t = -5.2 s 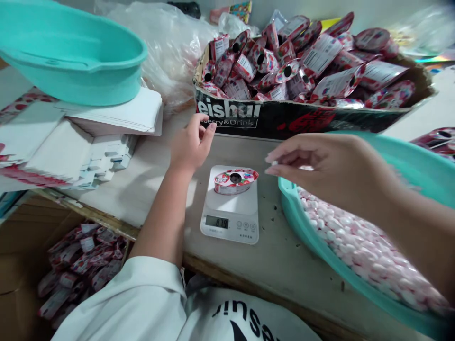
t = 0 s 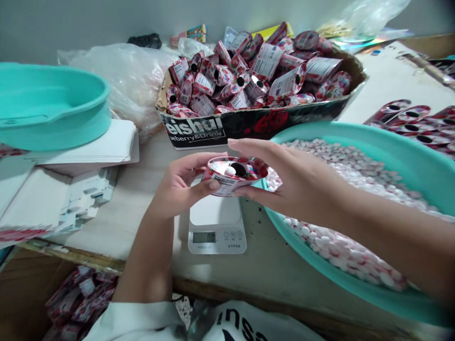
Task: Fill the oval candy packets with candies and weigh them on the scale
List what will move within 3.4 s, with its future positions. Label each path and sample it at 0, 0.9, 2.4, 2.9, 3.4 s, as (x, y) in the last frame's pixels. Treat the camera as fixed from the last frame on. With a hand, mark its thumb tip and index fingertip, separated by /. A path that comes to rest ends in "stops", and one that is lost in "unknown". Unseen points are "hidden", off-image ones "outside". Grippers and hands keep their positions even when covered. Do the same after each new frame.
red and pink oval candy packet: (235, 174) (214, 190) (210, 184) (210, 184) (208, 188)
left hand: (222, 185)/(226, 158) (205, 202)/(208, 181) (186, 165)/(183, 166) (190, 169)/(187, 170) (207, 199)/(211, 173)
right hand: (241, 185)/(225, 146) (228, 196)/(217, 188) unknown

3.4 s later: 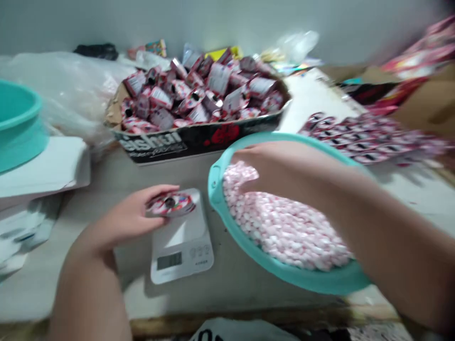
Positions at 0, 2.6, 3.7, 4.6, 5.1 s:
left hand: (167, 217)/(174, 188) (271, 184)/(259, 161) (260, 183)/(247, 153) (260, 181)/(258, 158) (262, 184)/(262, 163)
right hand: (239, 187)/(237, 171) (293, 208)/(270, 183) (272, 171)/(256, 154) (297, 213)/(286, 200) (284, 174)/(281, 165)

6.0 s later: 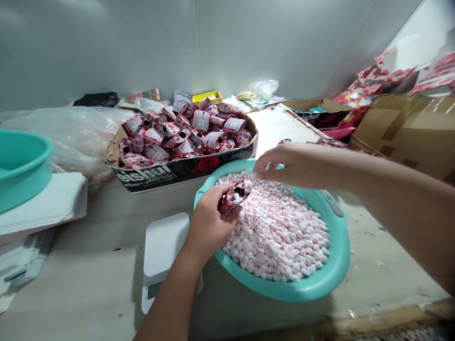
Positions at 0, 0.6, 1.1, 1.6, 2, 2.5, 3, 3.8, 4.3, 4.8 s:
red and pink oval candy packet: (234, 197) (233, 198) (233, 199) (235, 197) (233, 199) (230, 199) (230, 198) (233, 195) (162, 216) (158, 238)
left hand: (237, 207)/(237, 188) (237, 208)/(237, 188) (240, 206)/(239, 189) (236, 208)/(238, 187) (234, 207)/(237, 186) (237, 204)/(237, 186) (238, 205)/(236, 185) (239, 207)/(235, 185) (172, 225)/(161, 207) (72, 232)/(108, 213)
right hand: (255, 176)/(256, 179) (272, 224)/(261, 213) (247, 194)/(242, 188) (247, 183)/(248, 187) (239, 185)/(247, 193) (230, 193)/(232, 190) (229, 194)/(231, 185) (246, 159)/(239, 183) (250, 154)/(250, 176) (240, 184)/(245, 187)

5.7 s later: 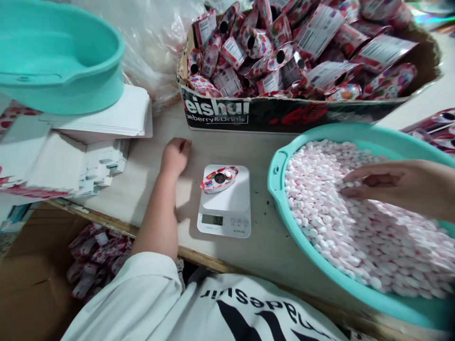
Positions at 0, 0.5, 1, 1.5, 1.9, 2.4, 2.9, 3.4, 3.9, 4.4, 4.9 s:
pinch of pale pink candies: hidden hidden (375, 159) (243, 159) (218, 167) hidden hidden hidden hidden hidden hidden

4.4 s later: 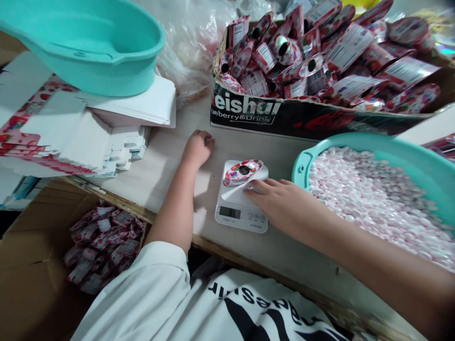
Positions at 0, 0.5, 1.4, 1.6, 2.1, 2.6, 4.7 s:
left hand: (211, 140)/(212, 139) (211, 140)/(212, 139) (247, 165)/(249, 165) (250, 169)/(249, 167) (252, 146)/(253, 162) (196, 120)/(202, 132) (215, 137)/(217, 141)
right hand: (266, 203)/(246, 195) (274, 205)/(266, 211) (268, 176)/(257, 169) (269, 175)/(258, 169) (267, 175)/(258, 172) (269, 172)/(259, 169) (333, 154)/(335, 166)

